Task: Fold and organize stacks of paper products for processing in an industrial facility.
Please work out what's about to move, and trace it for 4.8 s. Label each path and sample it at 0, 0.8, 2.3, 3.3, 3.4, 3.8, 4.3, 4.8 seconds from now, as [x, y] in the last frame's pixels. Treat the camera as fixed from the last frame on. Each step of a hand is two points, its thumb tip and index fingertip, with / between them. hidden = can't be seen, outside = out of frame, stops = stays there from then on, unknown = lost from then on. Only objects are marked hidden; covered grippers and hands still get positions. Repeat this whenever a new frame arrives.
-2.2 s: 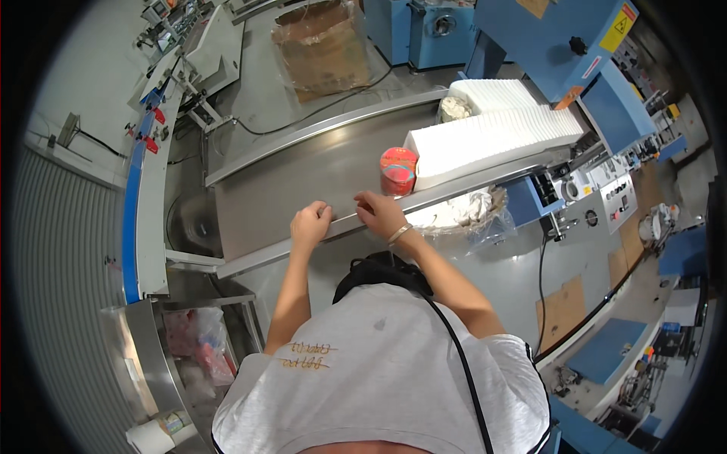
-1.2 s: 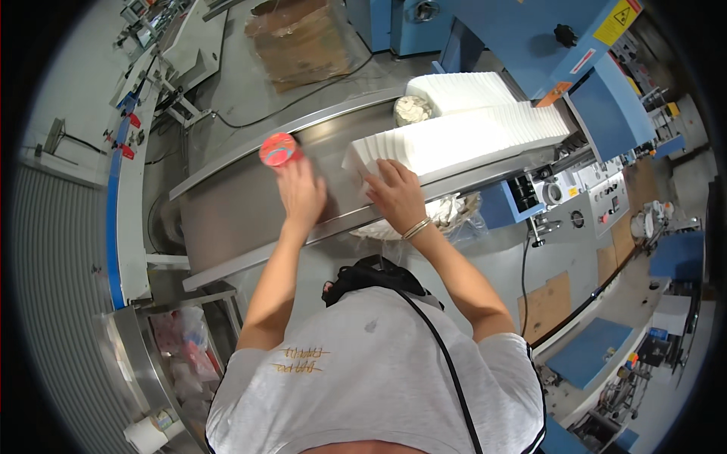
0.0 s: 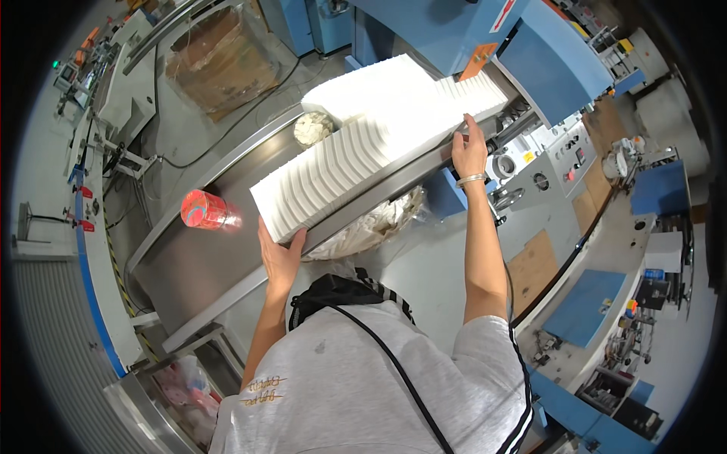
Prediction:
red cylindrical can: [209, 211] [209, 211] [209, 211] [399, 138] [403, 137] [408, 145] stops
long stack of white napkins: [369, 157] [360, 159] [236, 231] [242, 224] [244, 220] [243, 227] [217, 251] [216, 259]
left hand: [302, 232]/[261, 212] [306, 227]/[270, 208] [194, 275]/[188, 267] [194, 276]/[185, 266] [192, 275]/[186, 267] [185, 276]/[192, 271] [174, 284]/[179, 278] [170, 291]/[178, 285]
right hand: [459, 135]/[467, 117] [448, 127]/[460, 120] [304, 177]/[330, 126] [396, 130]/[414, 105] [401, 125]/[418, 106] [310, 145]/[327, 145] [269, 191]/[296, 183] [260, 213]/[283, 195]

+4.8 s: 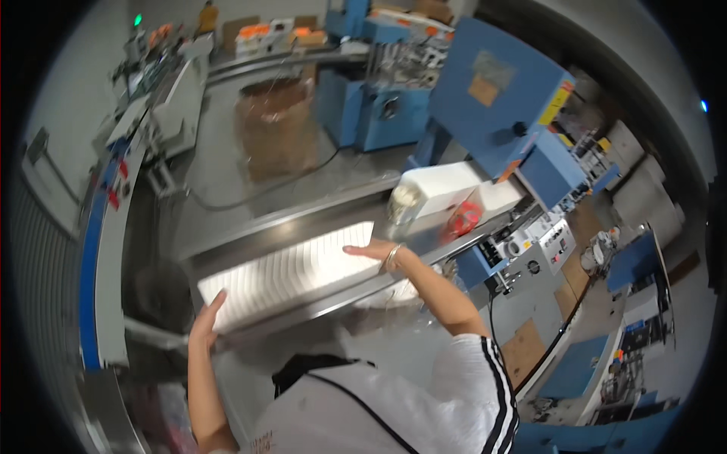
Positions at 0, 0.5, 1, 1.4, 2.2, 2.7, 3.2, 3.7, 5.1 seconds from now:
long stack of white napkins: [291, 276] [269, 266] [117, 408] [115, 453] [92, 434] hidden hidden hidden hidden
folded white napkin bundle: hidden hidden hidden hidden hidden hidden hidden [77, 370] [72, 276]
left hand: [224, 291]/[219, 293] [244, 289]/[241, 275] [130, 429]/[121, 419] outside [118, 391]/[117, 384] [105, 365]/[104, 361] [96, 357]/[98, 353] [106, 381]/[96, 381] [110, 390]/[101, 385]
right hand: [347, 247]/[356, 243] [345, 235]/[347, 232] [136, 319]/[137, 299] [101, 394]/[107, 383] outside unknown

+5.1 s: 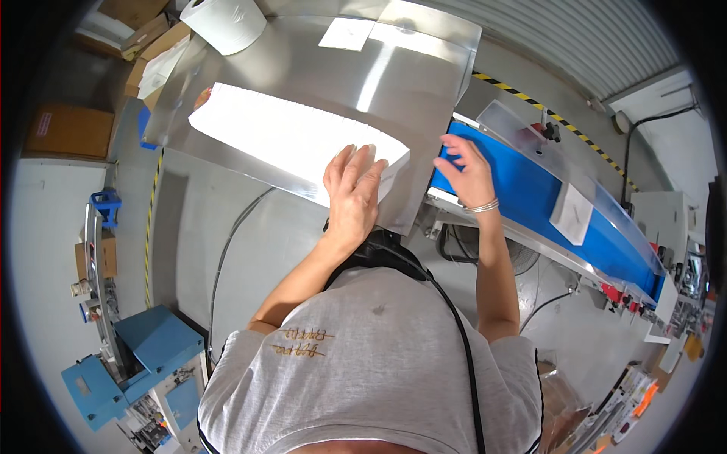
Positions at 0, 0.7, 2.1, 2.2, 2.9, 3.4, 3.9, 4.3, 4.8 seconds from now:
folded white napkin bundle: hidden [532, 187] [638, 273] [638, 273] [638, 273] hidden hidden hidden hidden
folded white napkin bundle: hidden hidden [488, 170] [507, 179] [617, 258] stops
folded white napkin bundle: hidden hidden hidden hidden [488, 169] [614, 258] stops
folded white napkin bundle: hidden hidden hidden hidden hidden [369, 154] [497, 168] [629, 256] [629, 256]
folded white napkin bundle: hidden hidden hidden hidden hidden hidden hidden [316, 148] [588, 213]
left hand: [369, 182]/[383, 165] [366, 177]/[377, 159] [345, 167]/[352, 151] [347, 169]/[355, 153] [337, 166]/[344, 147] [348, 171]/[352, 153] [334, 163]/[342, 148] [332, 161]/[332, 139] [324, 161]/[335, 146]
right hand: [438, 164]/[445, 139] [525, 178]/[539, 172] [506, 166]/[516, 170] [522, 174]/[542, 176] [506, 167]/[515, 172] [385, 168]/[385, 138] [498, 163]/[517, 154] [393, 156]/[396, 140] [446, 156]/[460, 133]

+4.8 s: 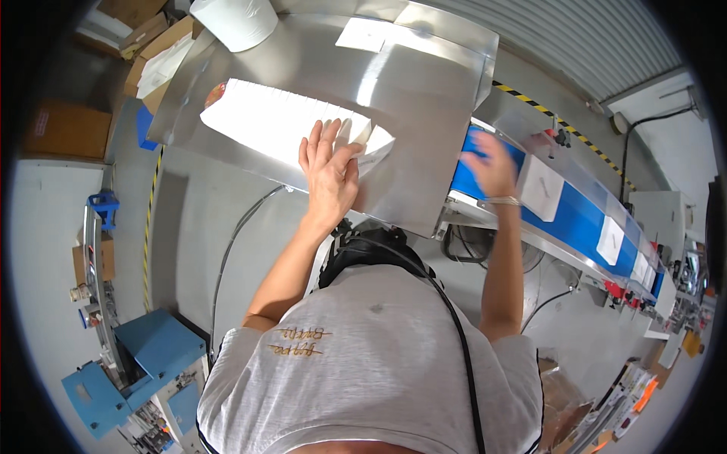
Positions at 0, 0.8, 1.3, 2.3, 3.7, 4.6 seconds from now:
folded white napkin bundle: hidden hidden [460, 157] [588, 218] [588, 218] hidden
folded white napkin bundle: hidden hidden hidden [509, 167] [616, 236] [616, 236]
folded white napkin bundle: hidden hidden hidden hidden [391, 136] [550, 187]
left hand: [346, 163]/[358, 148] [338, 159]/[346, 145] [327, 152]/[331, 135] [320, 150]/[326, 135] [309, 142]/[308, 119] [306, 145]/[313, 125]
right hand: [463, 160]/[476, 137] [468, 153]/[484, 136] [478, 151]/[482, 155] [514, 161]/[534, 161] [435, 145]/[433, 142] [347, 135]/[345, 109]

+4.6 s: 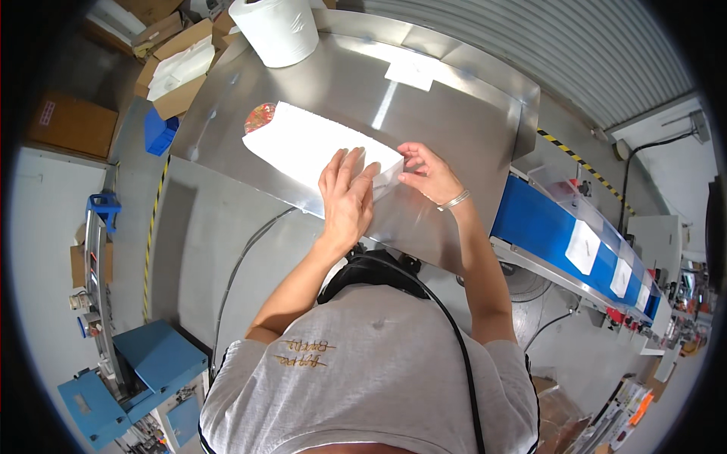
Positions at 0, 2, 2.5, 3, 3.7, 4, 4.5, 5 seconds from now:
folded white napkin bundle: [389, 170] [602, 262] [602, 262] [602, 262] hidden hidden hidden hidden
folded white napkin bundle: hidden [520, 203] [628, 268] [628, 268] [628, 268] [628, 268] [628, 268] hidden
folded white napkin bundle: hidden hidden [363, 163] [474, 189] [579, 236] stops
folded white napkin bundle: hidden hidden hidden hidden [361, 149] [515, 200] [615, 261] [615, 261]
folded white napkin bundle: hidden hidden hidden hidden hidden hidden [356, 149] [519, 199]
left hand: [364, 186]/[374, 168] [350, 173]/[358, 156] [344, 182]/[355, 167] [336, 168]/[341, 150] [337, 164]/[337, 143] [327, 163]/[333, 149] [338, 170]/[338, 148] [320, 163]/[328, 147]
right hand: [401, 178]/[400, 150] [539, 214]/[547, 206] [387, 170]/[391, 142] [493, 185]/[493, 185] [388, 165]/[393, 151] [527, 199]/[537, 204] [371, 167]/[369, 144] [529, 201]/[545, 200]

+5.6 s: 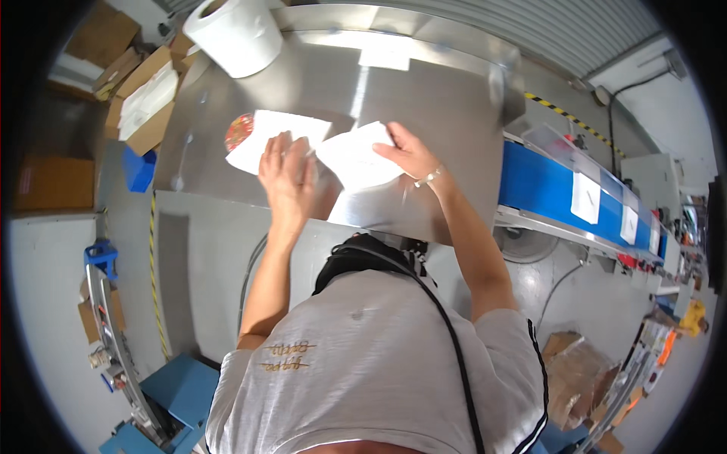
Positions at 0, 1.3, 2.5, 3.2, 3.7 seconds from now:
folded white napkin bundle: [359, 157] [587, 198] [587, 198] hidden hidden
folded white napkin bundle: hidden [513, 165] [593, 189] stops
folded white napkin bundle: hidden hidden [520, 165] [574, 189] [574, 189]
left hand: [309, 164]/[305, 143] [289, 160]/[293, 141] [275, 160]/[277, 143] [282, 161]/[284, 143] [285, 166]/[286, 147]
right hand: [377, 149]/[378, 136] [525, 166]/[530, 157] [534, 161]/[550, 162] [326, 138]/[320, 113] [318, 149]/[310, 132]

